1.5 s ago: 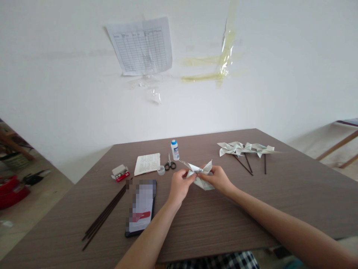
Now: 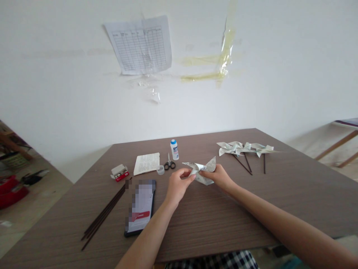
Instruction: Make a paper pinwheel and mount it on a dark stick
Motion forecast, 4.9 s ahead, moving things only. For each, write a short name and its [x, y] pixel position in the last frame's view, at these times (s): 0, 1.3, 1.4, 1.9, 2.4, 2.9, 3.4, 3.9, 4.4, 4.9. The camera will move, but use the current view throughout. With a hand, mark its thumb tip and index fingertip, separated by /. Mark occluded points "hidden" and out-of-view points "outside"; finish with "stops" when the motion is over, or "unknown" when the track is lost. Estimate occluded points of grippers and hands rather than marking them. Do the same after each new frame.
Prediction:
printed paper pinwheel head: [200, 170] [202, 170] [200, 171] [200, 177] stops
left hand: [195, 175]/[194, 174] [186, 170]/[188, 171] [185, 170]/[188, 170] [183, 171]/[186, 170] [184, 175]/[187, 171] [182, 177]/[184, 181] [180, 182]/[183, 180] [128, 183]/[131, 182] [116, 190]/[120, 196] [119, 189]/[123, 194]
right hand: [197, 173]/[200, 173] [199, 171]/[202, 172] [199, 173]/[201, 171] [198, 179]/[199, 171] [202, 168]/[202, 161] [210, 171]/[205, 162] stops

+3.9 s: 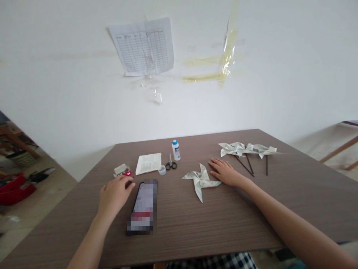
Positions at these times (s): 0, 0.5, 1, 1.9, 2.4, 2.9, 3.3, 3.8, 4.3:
thin dark stick: hidden hidden [125, 191] [138, 185] [175, 193] stops
left hand: [130, 182]/[133, 181] [118, 189]/[122, 194] [121, 187]/[125, 193] [142, 179]/[143, 182] [177, 186]/[177, 187] [176, 189]/[178, 186] [171, 195]/[177, 185] [172, 197]/[178, 187] [172, 194]/[177, 185]
right hand: [211, 171]/[207, 163] [210, 172]/[207, 164] [211, 171]/[207, 164] [211, 171]/[207, 163] [210, 171]/[207, 163] [208, 167]/[205, 166] [199, 178]/[204, 176] [198, 181]/[202, 177] [202, 180]/[203, 180]

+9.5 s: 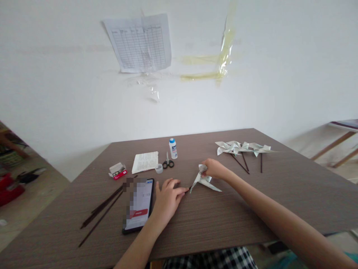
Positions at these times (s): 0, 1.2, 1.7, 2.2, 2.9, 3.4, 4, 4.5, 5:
printed paper pinwheel head: [202, 177] [202, 177] [202, 177] [201, 176] [199, 176] [198, 176] [198, 174] [199, 170] [197, 167]
thin dark stick: [186, 192] [187, 192] [186, 192] [187, 191] [186, 192] [189, 194] [190, 194] [192, 191] [199, 191]
left hand: [180, 193]/[189, 191] [180, 193]/[189, 191] [180, 193]/[189, 192] [179, 194]/[186, 190] [179, 194]/[183, 189] [181, 196]/[184, 191] [182, 197]/[184, 188] [184, 201]/[190, 194] [192, 205]/[198, 195]
right hand: [205, 176]/[201, 174] [203, 176]/[201, 174] [201, 178]/[204, 178] [199, 176]/[204, 177] [200, 175]/[200, 173] [200, 175]/[199, 173] [200, 172]/[204, 176] [200, 166]/[207, 171] [198, 168]/[204, 172]

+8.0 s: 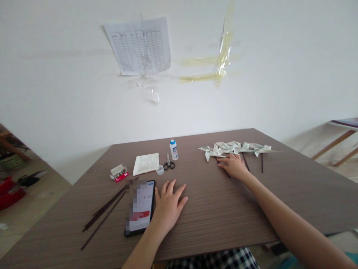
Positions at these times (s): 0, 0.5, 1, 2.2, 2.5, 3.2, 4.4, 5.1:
printed paper pinwheel head: [211, 152] [213, 151] [220, 148] stops
thin dark stick: [221, 165] [224, 167] [229, 162] stops
paper pinwheel on dark stick: [229, 148] [229, 148] [235, 146] stops
paper pinwheel on dark stick: [260, 149] [260, 149] [264, 149] [268, 148] stops
left hand: [181, 197]/[184, 186] [181, 197]/[184, 186] [181, 196]/[185, 186] [183, 196]/[185, 186] [182, 199]/[184, 189] [134, 175]/[138, 174] [149, 167]/[152, 169] [149, 166]/[148, 172]
right hand: [220, 164]/[217, 161] [221, 164]/[217, 159] [227, 160]/[224, 157] [199, 180]/[196, 169] stops

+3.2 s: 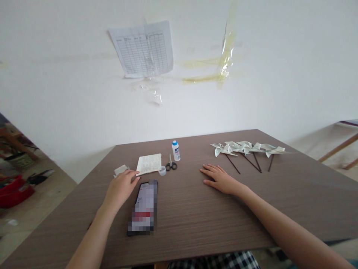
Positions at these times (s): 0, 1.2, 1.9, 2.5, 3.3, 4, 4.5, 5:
square printed paper sheet: [149, 164] [150, 163] [150, 162] [150, 162] [159, 158] [187, 178] [189, 181] [192, 185]
left hand: [137, 176]/[140, 174] [151, 168]/[154, 170] [152, 167]/[151, 172] [151, 169]/[150, 173] [160, 160]/[163, 162] [193, 192]/[197, 193] [191, 188]/[192, 180] [191, 190]/[194, 180]
right hand: [202, 182]/[197, 171] [202, 182]/[198, 171] [202, 182]/[198, 171] [203, 182]/[199, 171] [203, 182]/[198, 171] [212, 170]/[203, 170] [199, 184]/[192, 179] [201, 181]/[190, 174]

